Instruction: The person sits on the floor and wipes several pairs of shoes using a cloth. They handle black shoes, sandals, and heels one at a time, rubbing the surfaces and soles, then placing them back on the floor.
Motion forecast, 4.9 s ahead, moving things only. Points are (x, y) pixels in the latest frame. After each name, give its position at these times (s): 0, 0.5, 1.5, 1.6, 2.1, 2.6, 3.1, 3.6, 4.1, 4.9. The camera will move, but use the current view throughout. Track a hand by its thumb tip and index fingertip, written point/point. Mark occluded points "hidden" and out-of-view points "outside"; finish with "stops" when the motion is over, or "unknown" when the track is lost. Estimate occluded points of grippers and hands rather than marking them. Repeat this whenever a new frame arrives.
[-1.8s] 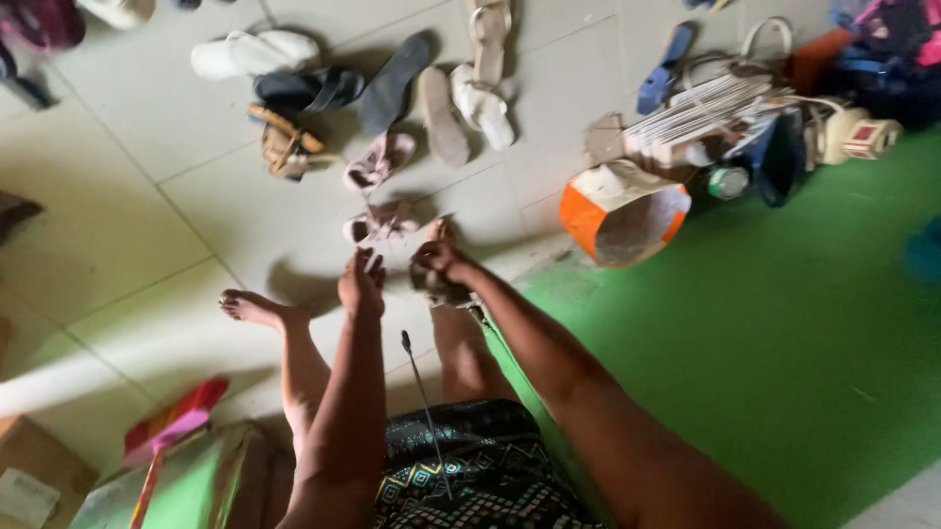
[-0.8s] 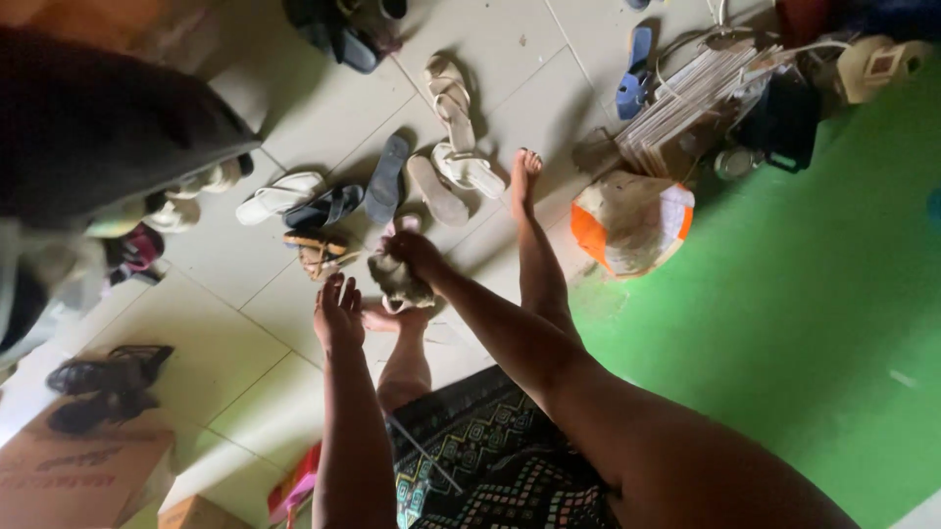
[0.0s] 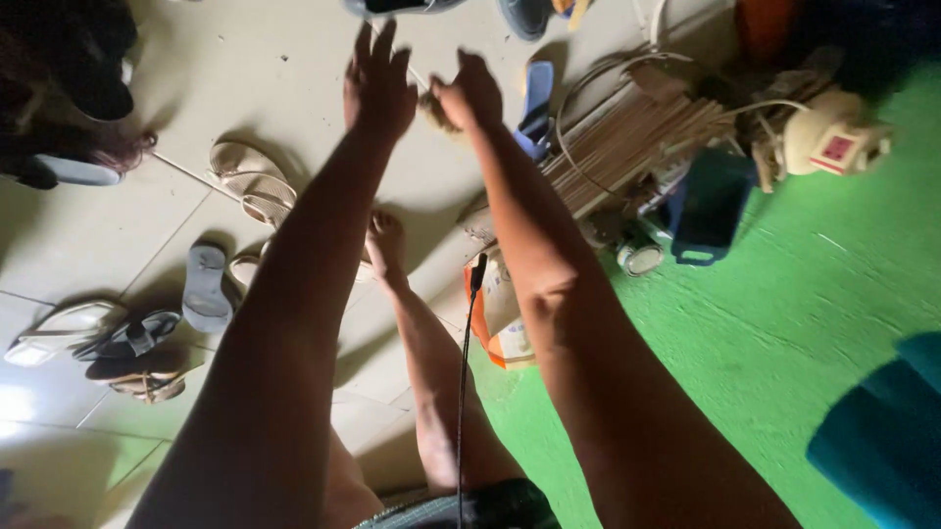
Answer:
beige cloth: (437, 110) (482, 52) (325, 346) (302, 385) (146, 508) outside outside outside outside outside
black loafer: (404, 6) (385, 66) (307, 365) (292, 397) (205, 523) outside outside outside outside outside
black loafer: hidden hidden (316, 254) (303, 275) (177, 358) (62, 396) stops
left hand: (411, 91)/(405, 53) (368, 125)/(363, 127) (302, 424)/(311, 417) (277, 466)/(287, 455) outside outside outside outside outside outside
right hand: (429, 77)/(463, 48) (491, 20)/(503, 13) (293, 334)/(306, 323) (260, 371)/(271, 358) (98, 511)/(94, 499) outside outside outside outside outside

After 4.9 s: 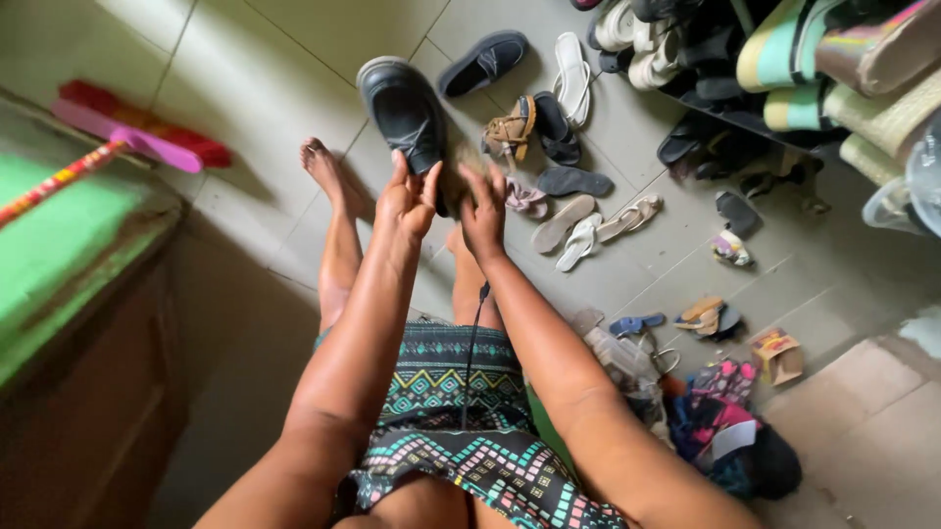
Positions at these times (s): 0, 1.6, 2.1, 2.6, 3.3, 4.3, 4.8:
beige cloth: (462, 179) (463, 104) (498, 67) (534, 29) (444, 130) (411, 56) (407, 48)
black loafer: (407, 125) (493, 31) hidden hidden hidden hidden hidden
black loafer: (482, 63) (482, 63) (482, 63) (482, 63) (476, 69) (441, 84) (444, 88)
left hand: (394, 157)/(409, 151) (408, 112)/(407, 111) (403, 112)/(407, 108) (404, 102)/(406, 98) (417, 106)/(389, 97) (416, 132)/(385, 96) (421, 131)/(396, 104)
right hand: (468, 200)/(468, 172) (493, 83)/(496, 75) unknown

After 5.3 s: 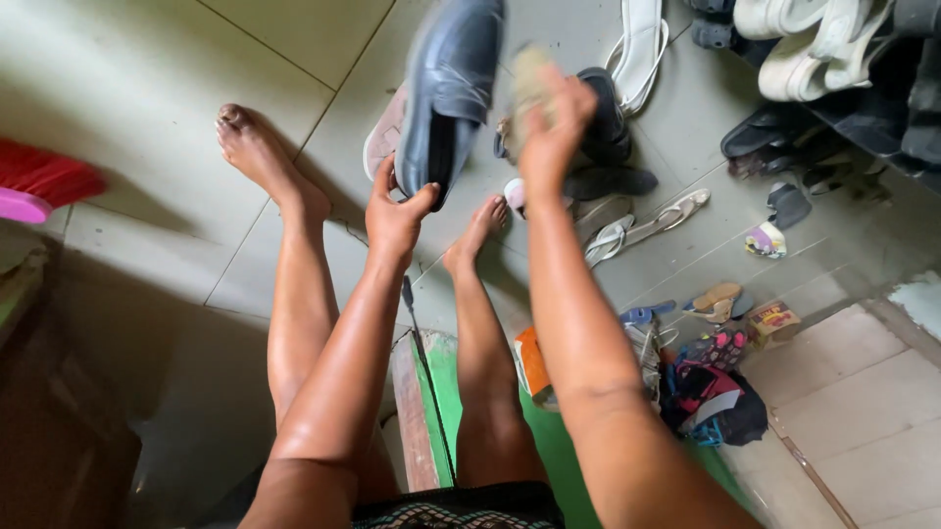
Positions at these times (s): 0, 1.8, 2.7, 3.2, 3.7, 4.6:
beige cloth: (531, 91) (470, 197) hidden hidden (492, 38) (541, 154)
black loafer: (448, 96) (499, 52) hidden hidden hidden hidden
black cross-strap slide sandal: (606, 118) (606, 118) (606, 118) (606, 118) (606, 118) (584, 126)
left hand: (434, 186)/(397, 152) (446, 157)/(411, 130) (438, 149)/(436, 136) (435, 142)/(434, 132) (425, 141)/(428, 145) (438, 162)/(438, 161)
right hand: (533, 108)/(543, 69) (494, 140)/(483, 125) unknown

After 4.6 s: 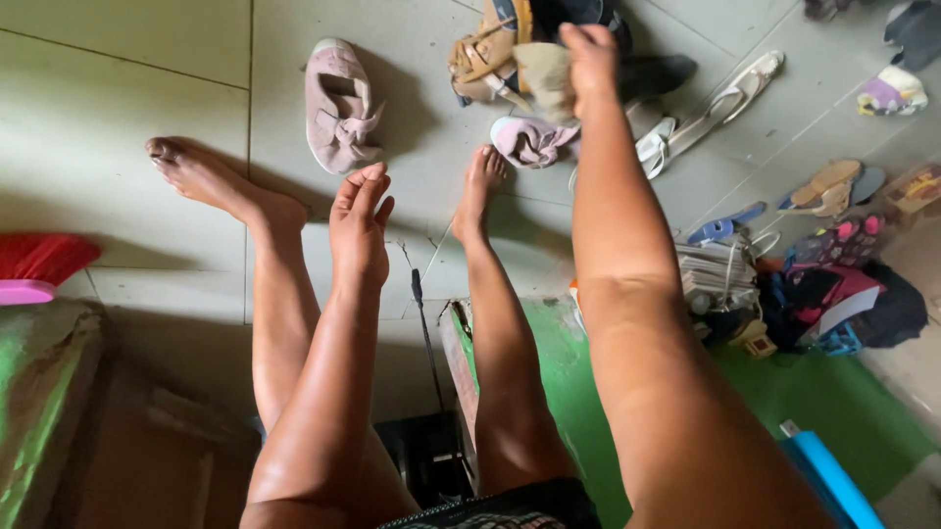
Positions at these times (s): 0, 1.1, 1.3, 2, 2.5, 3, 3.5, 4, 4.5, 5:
beige cloth: (544, 78) (551, 118) (529, 146) (519, 437) (616, 428) (712, 457) (644, 488) outside (702, 447) (704, 411)
black cross-strap slide sandal: (585, 21) (554, 20) (527, 50) (489, 507) outside outside outside outside outside (737, 491)
left hand: (376, 175)/(378, 171) (353, 175)/(359, 168) (359, 182)/(361, 175) (448, 455)/(452, 409) (584, 488)/(578, 458) (675, 498)/(661, 459) (628, 488)/(631, 446) outside/(591, 474) (564, 522)/(559, 466) (709, 451)/(683, 439)
right hand: (561, 28)/(568, 29) (560, 68)/(570, 43) (532, 94)/(542, 90) (531, 396)/(514, 386) (614, 431)/(641, 423) (709, 465)/(737, 447) (646, 485)/(667, 494) outside (698, 453)/(733, 456) (740, 374)/(724, 353)

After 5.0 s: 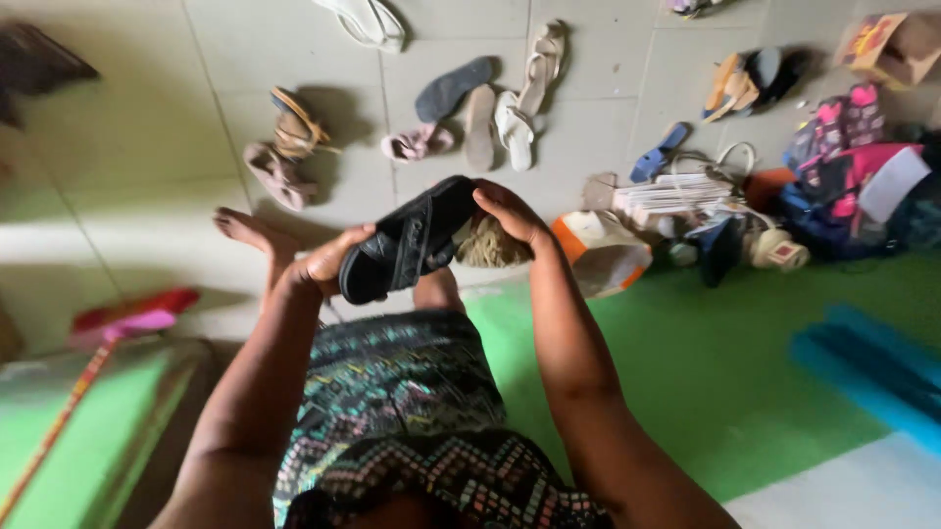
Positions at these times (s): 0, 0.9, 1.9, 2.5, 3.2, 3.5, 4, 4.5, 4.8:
beige cloth: (490, 244) (447, 164) (406, 63) (396, 41) (399, 22) (511, 22) (497, 27) (480, 33) (494, 134)
black cross-strap slide sandal: (409, 240) (420, 95) outside outside hidden hidden hidden hidden hidden
black cross-strap slide sandal: hidden outside outside outside outside outside outside outside (458, 49)
left hand: (369, 213)/(404, 239) (354, 191)/(369, 180) (416, 158)/(415, 153) (434, 165)/(434, 160) (442, 154)/(444, 151) (455, 153)/(457, 152) (468, 151)/(468, 148) (467, 154)/(467, 152) (453, 148)/(450, 146)
right hand: (478, 188)/(467, 181) (438, 123)/(423, 145) (389, 33)/(392, 9) (382, 8)/outside outside outside unknown

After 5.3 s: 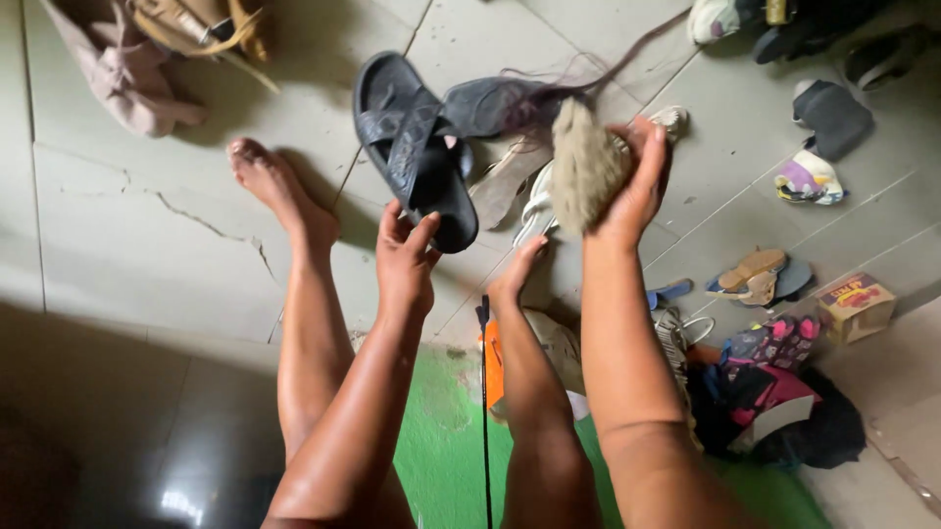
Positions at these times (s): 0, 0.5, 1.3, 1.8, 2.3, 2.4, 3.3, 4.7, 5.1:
beige cloth: (584, 165) (383, 242) (425, 116) (421, 45) outside (419, 33) (456, 144) (437, 266) (438, 192)
black cross-strap slide sandal: (415, 150) (358, 141) (387, 165) (410, 182) (415, 168) (389, 158) (395, 135) (336, 101) (415, 36)
left hand: (433, 218)/(415, 196) (348, 210)/(363, 198) (362, 207)/(394, 188) (366, 207)/(401, 192) (371, 207)/(403, 197) (352, 201)/(387, 188) (388, 209)/(395, 186) (318, 194)/(329, 158) (329, 195)/(332, 159)
right hand: (643, 135)/(618, 119) (412, 250)/(386, 227) (446, 115)/(415, 90) (447, 55)/(435, 53) (502, 31)/outside (447, 69)/(468, 3) (429, 148)/(465, 119) (417, 206)/(403, 213) (428, 114)/(426, 110)

